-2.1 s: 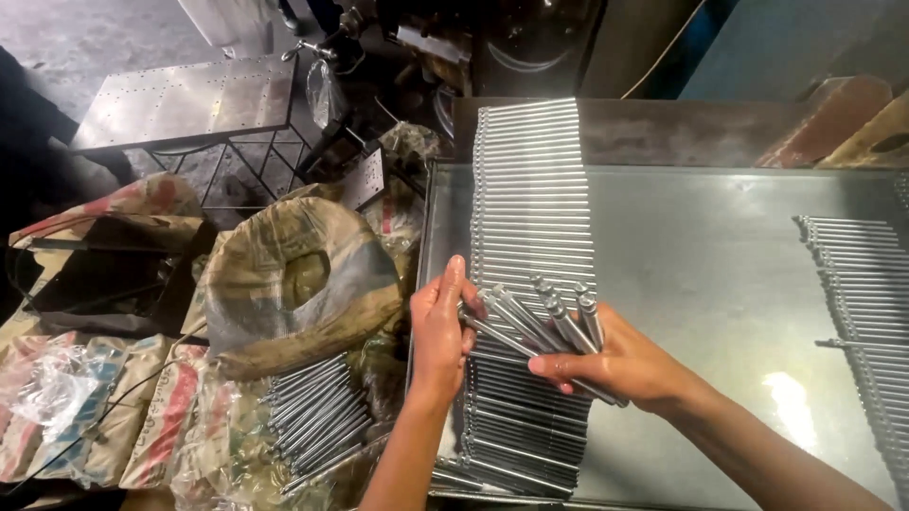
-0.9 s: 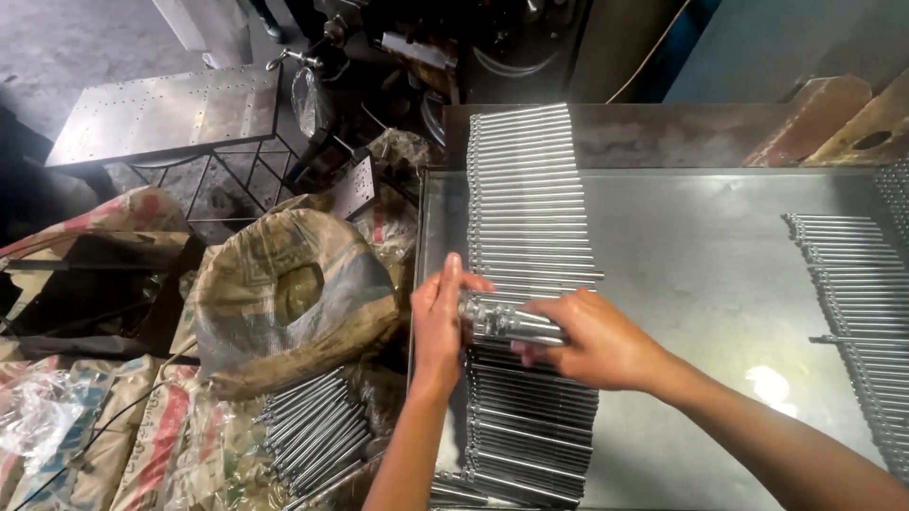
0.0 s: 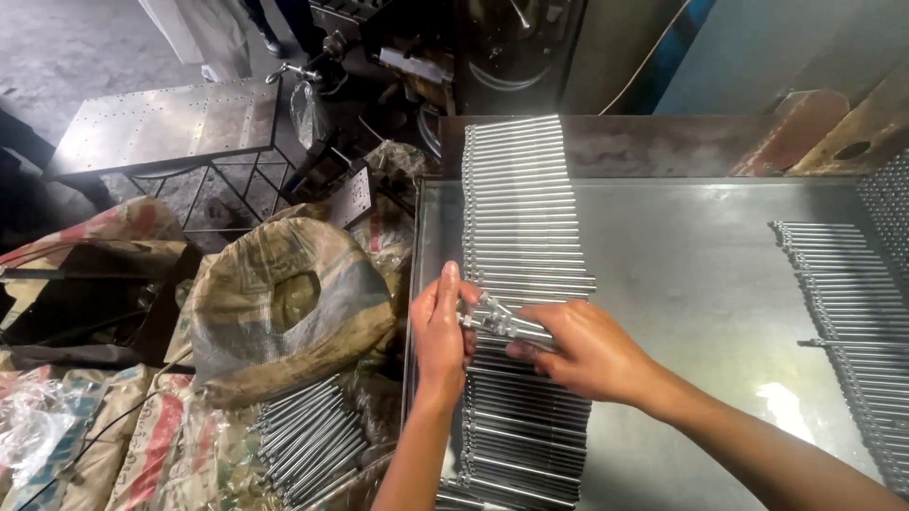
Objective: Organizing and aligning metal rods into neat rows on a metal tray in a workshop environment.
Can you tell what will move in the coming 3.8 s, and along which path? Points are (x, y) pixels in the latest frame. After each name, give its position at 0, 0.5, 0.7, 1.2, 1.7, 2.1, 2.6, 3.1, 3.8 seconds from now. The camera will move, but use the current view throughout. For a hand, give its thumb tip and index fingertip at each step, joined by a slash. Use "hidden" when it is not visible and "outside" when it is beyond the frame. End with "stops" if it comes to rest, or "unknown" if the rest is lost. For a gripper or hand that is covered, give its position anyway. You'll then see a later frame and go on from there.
bundle of steel rods: (511, 325) (508, 333) (512, 310) (528, 332) (506, 308) (540, 210) (492, 344) (492, 353) (507, 342)
left hand: (449, 260)/(476, 299) (446, 275)/(479, 312) (429, 264)/(464, 289) (459, 280)/(483, 320) (406, 280)/(440, 306) (391, 294)/(424, 317) (409, 290)/(435, 325) (420, 304)/(447, 339) (379, 289)/(410, 322)
right hand: (531, 350)/(517, 336) (538, 356)/(528, 333) (558, 328)/(518, 293) (522, 365)/(530, 381) (529, 322)/(510, 309) (513, 237)/(510, 223) (507, 367)/(501, 365) (518, 367)/(506, 366) (558, 345)/(521, 322)

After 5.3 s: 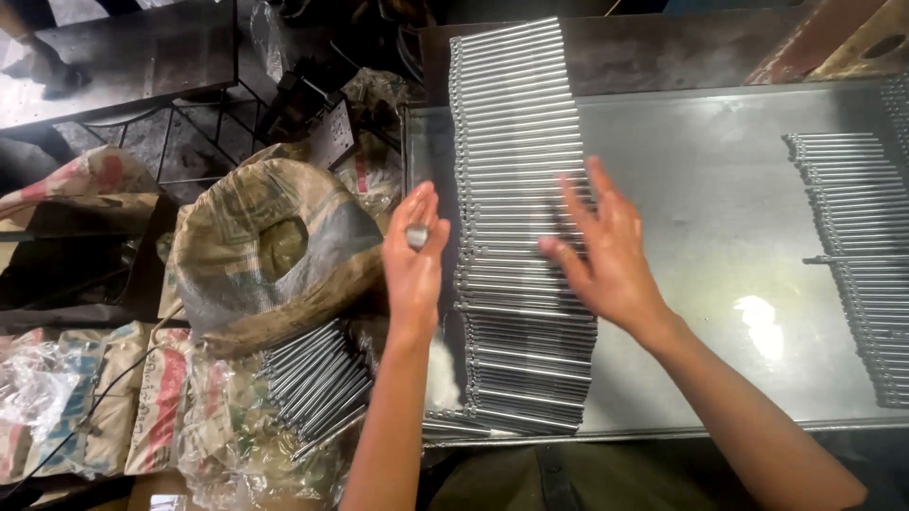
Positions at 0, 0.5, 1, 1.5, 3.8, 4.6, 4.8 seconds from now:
bundle of steel rods: hidden hidden hidden hidden (705, 166) (678, 252) (689, 257)
small metal ring gauge: (416, 237) (448, 218) (455, 174) (456, 94) hidden (353, 370) (345, 350)
left hand: (448, 220)/(427, 188) (483, 213)/(450, 174) (476, 154)/(444, 129) (475, 83)/(443, 63) (380, 282)/(395, 306) (338, 342)/(346, 358) (333, 322)/(337, 336)
right hand: (548, 242)/(561, 184) (593, 169)/(607, 129) (595, 113)/(597, 75) (593, 48)/(592, 19) (716, 194)/(720, 132) (688, 268)/(691, 248) (684, 279)/(696, 265)

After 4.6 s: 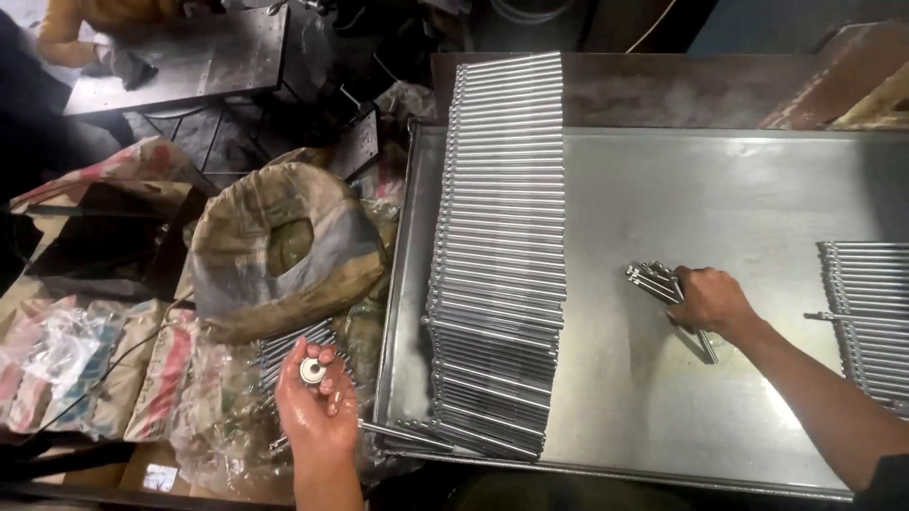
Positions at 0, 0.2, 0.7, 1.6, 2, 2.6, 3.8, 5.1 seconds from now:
bundle of steel rods: (668, 294) (672, 300) (680, 349) (490, 345) (477, 307) (525, 207) (490, 365) (602, 277)
small metal ring gauge: (313, 370) (308, 351) (345, 343) (346, 331) (346, 326) (427, 342) (398, 350) (432, 341)
left hand: (303, 342)/(306, 358) (302, 323)/(302, 337) (320, 306)/(347, 328) (419, 289)/(444, 328) (370, 298)/(369, 293) (444, 329)/(415, 288) (379, 305)/(409, 344) (461, 321)/(419, 278)
right hand: (675, 310)/(682, 291) (664, 322)/(679, 309) (636, 334)/(647, 329) (488, 387)/(507, 380) (519, 321)/(504, 299) (477, 226)/(472, 218) (486, 402)/(487, 413) (576, 278)/(569, 289)

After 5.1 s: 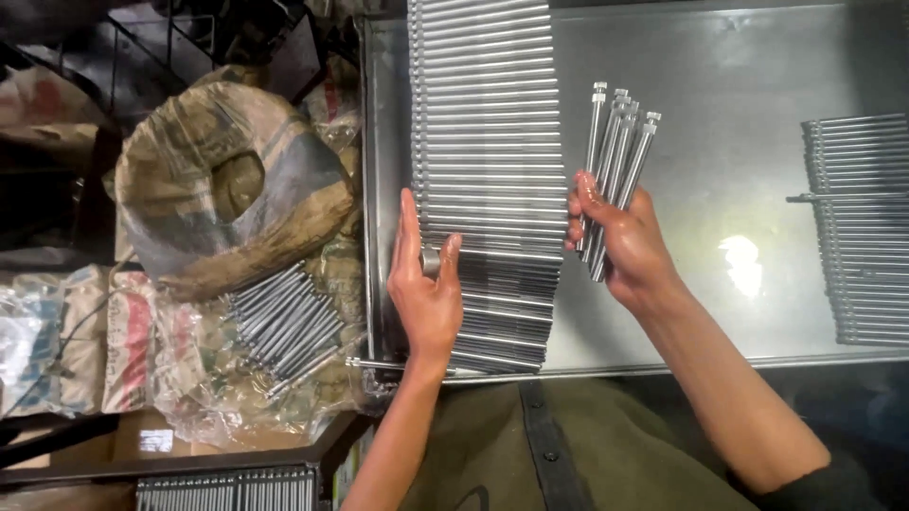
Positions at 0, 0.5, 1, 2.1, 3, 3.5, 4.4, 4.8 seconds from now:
bundle of steel rods: (614, 170) (548, 72) (454, 283) (490, 246) (435, 183) (464, 158) (483, 142) (458, 165)
small metal ring gauge: (430, 263) (369, 279) (381, 282) (417, 290) (351, 184) hidden hidden hidden
left hand: (460, 237)/(407, 193) (375, 245)/(378, 235) (339, 241)/(390, 265) (442, 264)/(407, 227) (312, 135)/(369, 171) (365, 103)/(409, 146) (365, 55)/(406, 101) (372, 83)/(418, 132)
right hand: (584, 175)/(576, 189) (493, 110)/(497, 102) (479, 317)/(493, 319) (536, 258)/(507, 228) (461, 219)/(461, 226) (490, 196)/(492, 195) (550, 136)/(518, 126) (516, 202)/(494, 152)

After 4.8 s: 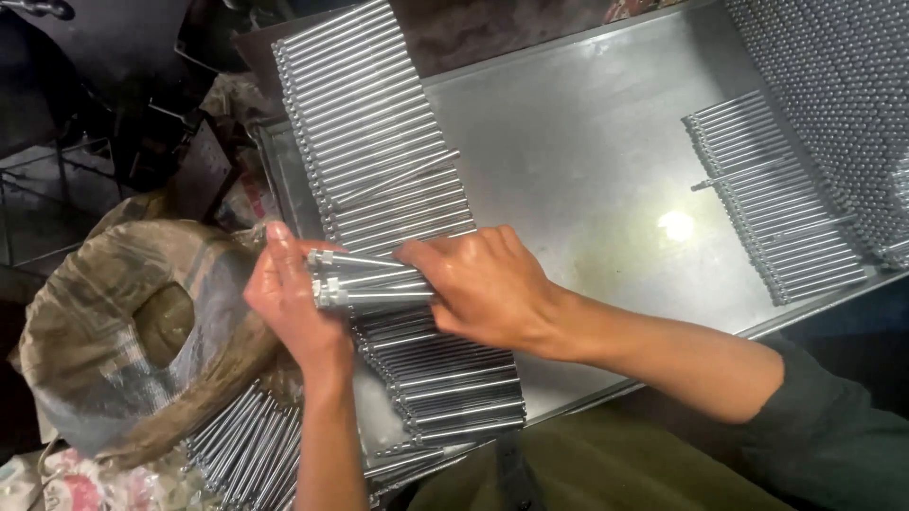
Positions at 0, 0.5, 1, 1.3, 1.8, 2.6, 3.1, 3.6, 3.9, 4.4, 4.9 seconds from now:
bundle of steel rods: (375, 280) (384, 242) (392, 274) (384, 272) (389, 314) (366, 314) (370, 329) (382, 297) (380, 314) (359, 302) hidden
left hand: (264, 230)/(327, 257) (274, 210)/(323, 234) (314, 223)/(336, 238) (309, 216)/(333, 233) (143, 264)/(216, 284) (255, 262)/(333, 297) (258, 264)/(317, 310) (246, 268)/(298, 300) (276, 256)/(324, 297) (274, 237)/(319, 283) (317, 252)/(344, 296)
right hand: (443, 297)/(407, 256) (445, 232)/(415, 229) (429, 251)/(410, 249) (440, 268)/(414, 248) (474, 308)/(397, 289) (428, 316)/(380, 296) (405, 344)/(377, 342) (440, 289)/(402, 277) (402, 328)/(367, 325) (422, 295)/(395, 286) (389, 314)/(356, 296)

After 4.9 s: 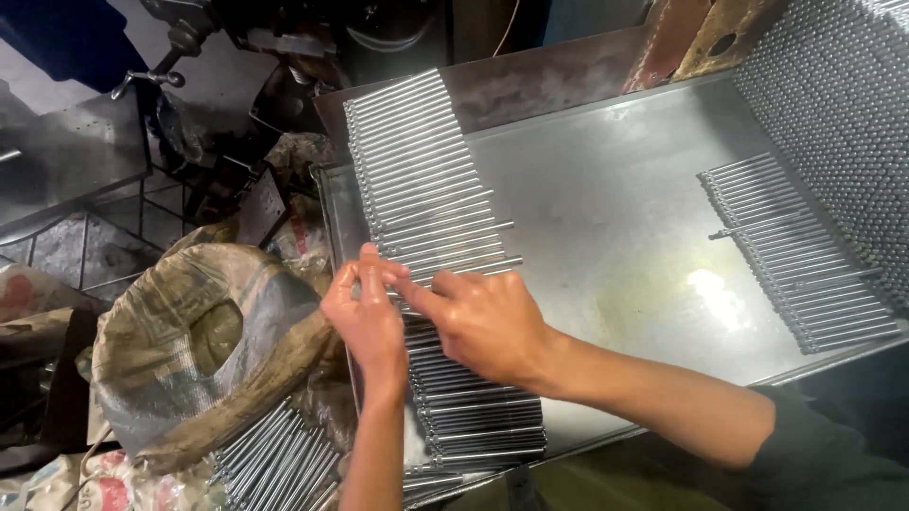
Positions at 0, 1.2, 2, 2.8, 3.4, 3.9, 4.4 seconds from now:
small metal ring gauge: hidden (304, 325) hidden hidden hidden (347, 184) (335, 139)
single steel rod: hidden (416, 459) (409, 459) (416, 312) (394, 241) hidden hidden
left hand: (375, 256)/(394, 293) (322, 284)/(328, 291) (402, 437)/(405, 459) (360, 256)/(390, 302) (321, 202)/(357, 246) (374, 172)/(346, 143) (360, 129)/(331, 105)
right hand: (431, 311)/(404, 294) (442, 197)/(400, 177) (435, 323)/(415, 307) (454, 322)/(411, 307) (432, 265)/(397, 253) (419, 189)/(409, 154) (403, 142)/(401, 107)

